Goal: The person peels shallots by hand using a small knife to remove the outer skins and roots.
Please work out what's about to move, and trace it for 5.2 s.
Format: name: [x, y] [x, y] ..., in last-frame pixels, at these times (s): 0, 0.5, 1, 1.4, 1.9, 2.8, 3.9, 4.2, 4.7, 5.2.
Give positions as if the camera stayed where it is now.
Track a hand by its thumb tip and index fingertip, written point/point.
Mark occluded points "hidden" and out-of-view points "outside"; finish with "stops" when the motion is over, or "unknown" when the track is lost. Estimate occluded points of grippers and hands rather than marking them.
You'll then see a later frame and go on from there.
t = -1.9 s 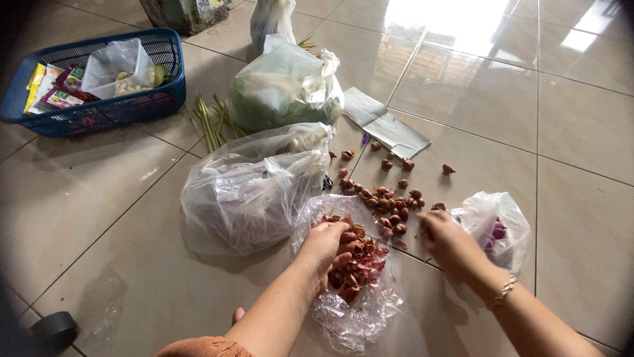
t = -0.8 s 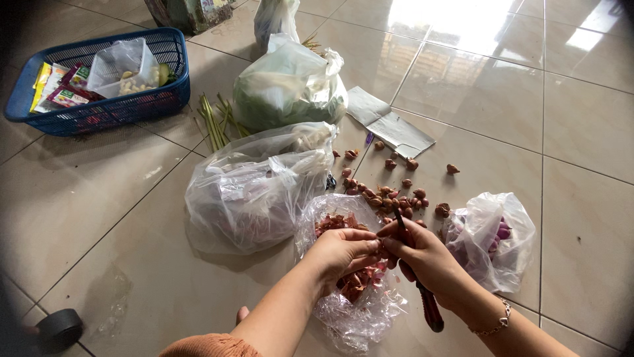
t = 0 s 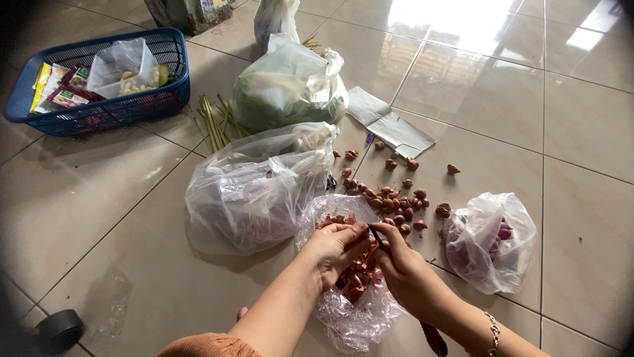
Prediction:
small knife with dark red handle: [387, 255] [383, 251] [381, 249] [379, 245] [384, 246] [375, 247] stops
right hand: [373, 248]/[366, 226] [378, 256]/[370, 228] [375, 260]/[370, 233] [373, 254]/[377, 240] [376, 252]/[372, 240] [375, 254]/[367, 225] stops

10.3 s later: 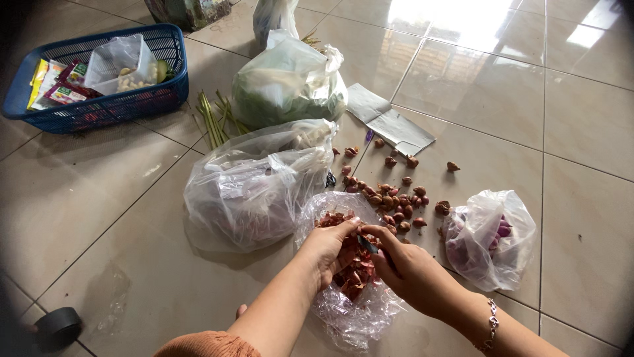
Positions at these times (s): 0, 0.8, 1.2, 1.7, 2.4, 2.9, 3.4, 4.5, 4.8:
small knife with dark red handle: [374, 250] [394, 265] [381, 248] [402, 278] [403, 275] [399, 268] [392, 262] [390, 262] [385, 252]
left hand: [355, 220]/[362, 228] [358, 224]/[365, 231] [358, 227]/[364, 231] [356, 229]/[366, 236] [363, 233]/[363, 238] stops
right hand: [373, 258]/[360, 227] [382, 243]/[367, 228] [377, 243]/[363, 222] [384, 241]/[363, 233] [386, 237]/[369, 235] [385, 237]/[369, 235] [382, 241]/[368, 230] stops

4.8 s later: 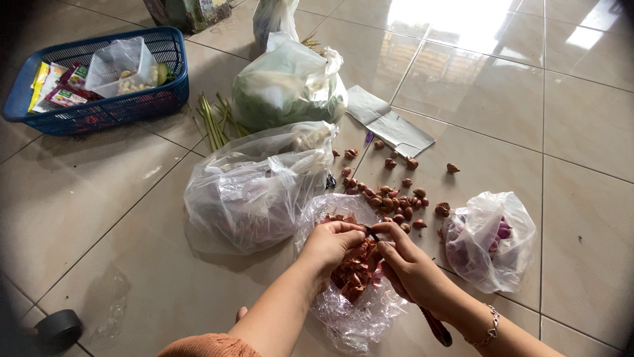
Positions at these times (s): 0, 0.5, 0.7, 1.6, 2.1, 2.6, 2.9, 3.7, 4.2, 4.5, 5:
small knife with dark red handle: [384, 253] [381, 249] [381, 249] [398, 277] [379, 244] [377, 246] [382, 243] [377, 244] [376, 243] [382, 245] [381, 246]
left hand: [361, 234]/[364, 234] [359, 230]/[363, 230] [360, 230]/[364, 231] [359, 231]/[358, 229] [358, 229]/[355, 228] [356, 227]/[352, 226] [357, 226]/[356, 225] stops
right hand: [380, 243]/[366, 235] [379, 243]/[364, 231] [379, 248]/[365, 230] [381, 240]/[363, 231] [381, 240]/[369, 230] [376, 252]/[364, 227] [384, 243]/[371, 230] [376, 251]/[365, 222] [376, 252]/[364, 225] [382, 244]/[369, 226] [380, 242]/[363, 230]

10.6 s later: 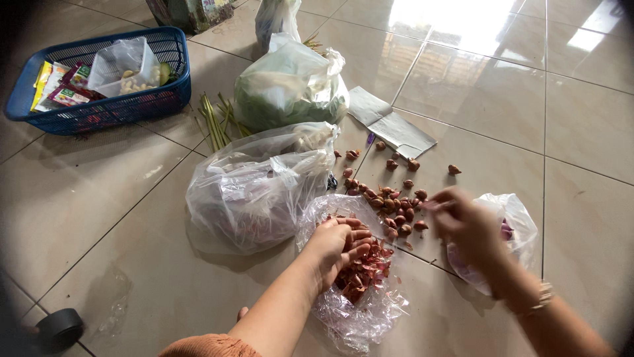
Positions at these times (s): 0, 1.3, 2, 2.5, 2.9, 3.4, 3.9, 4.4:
small knife with dark red handle: hidden [409, 279] [407, 275] [390, 250] [393, 252] [396, 257] [393, 253] [383, 246]
small red shallot: [391, 234] [364, 229] [362, 230] [366, 231] [367, 233] [369, 235] [366, 232] [362, 229]
left hand: [351, 234]/[357, 223] [360, 226]/[361, 221] [362, 234]/[360, 221] [364, 232]/[363, 225] [366, 232]/[364, 224] [370, 236]/[366, 228] [361, 232]/[362, 225] [357, 230]/[358, 222]
right hand: [431, 213]/[430, 211] [392, 240]/[381, 223] [388, 240]/[376, 223] [385, 251]/[369, 229] [383, 252]/[371, 232] [383, 254]/[370, 235] [394, 236]/[379, 238] [383, 248]/[372, 231]

